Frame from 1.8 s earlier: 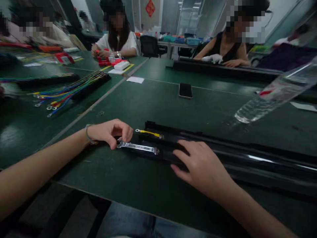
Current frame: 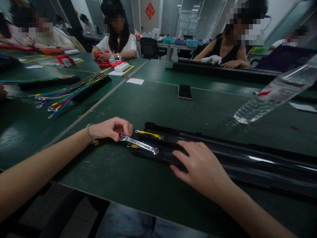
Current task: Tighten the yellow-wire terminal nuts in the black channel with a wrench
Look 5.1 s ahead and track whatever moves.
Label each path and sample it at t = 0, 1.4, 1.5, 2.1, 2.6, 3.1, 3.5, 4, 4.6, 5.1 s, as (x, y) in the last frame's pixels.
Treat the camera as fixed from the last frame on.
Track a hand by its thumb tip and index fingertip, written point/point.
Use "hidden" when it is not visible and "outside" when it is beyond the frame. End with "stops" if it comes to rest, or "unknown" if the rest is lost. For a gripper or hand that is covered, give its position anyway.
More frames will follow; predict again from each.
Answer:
left hand: (120, 141)/(126, 137) (119, 144)/(125, 139) (119, 144)/(125, 139) (118, 144)/(126, 139) (119, 144)/(126, 140) (118, 145)/(126, 141) (118, 146)/(127, 142) (117, 147)/(127, 144) (117, 148)/(128, 145) (117, 147)/(129, 146)

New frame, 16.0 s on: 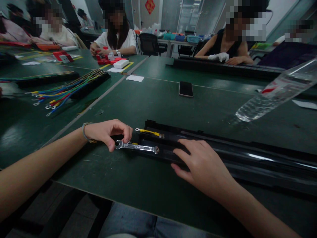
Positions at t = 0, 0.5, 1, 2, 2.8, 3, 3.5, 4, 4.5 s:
silver combination wrench: (137, 147) (139, 145) (142, 138) (137, 147) (142, 138) (143, 138) (141, 140) (137, 147) (141, 140)
left hand: (115, 151)/(124, 144) (118, 146)/(123, 139) (126, 129)/(129, 129) (115, 152)/(121, 142) (126, 129)/(130, 127) (128, 128)/(129, 127) (123, 134)/(128, 130) (115, 153)/(120, 142) (124, 133)/(128, 129)

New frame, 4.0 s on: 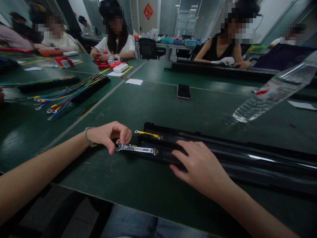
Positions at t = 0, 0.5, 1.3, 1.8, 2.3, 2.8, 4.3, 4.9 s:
silver combination wrench: (136, 149) (140, 142) (139, 143) (137, 148) (140, 141) (139, 144) (139, 143) (137, 148)
left hand: (114, 155)/(119, 144) (124, 135)/(128, 132) (120, 141)/(126, 135) (117, 153)/(122, 144) (124, 135)/(130, 132) (120, 143)/(126, 138) (122, 141)/(126, 135) (117, 151)/(122, 142)

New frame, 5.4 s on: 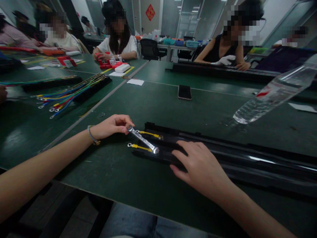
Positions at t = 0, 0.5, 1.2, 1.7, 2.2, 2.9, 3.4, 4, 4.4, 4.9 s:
silver combination wrench: (143, 139) (140, 143) (137, 147) (140, 143) (140, 142) (141, 141) (142, 141) (142, 141) (142, 141) (139, 144)
left hand: (128, 131)/(130, 129) (121, 141)/(126, 135) (116, 152)/(122, 142) (122, 139)/(127, 134) (124, 137)/(129, 135) (128, 135)/(125, 139) (129, 134)/(126, 140) (129, 138)/(126, 142) (131, 127)/(125, 139) (123, 140)/(120, 140)

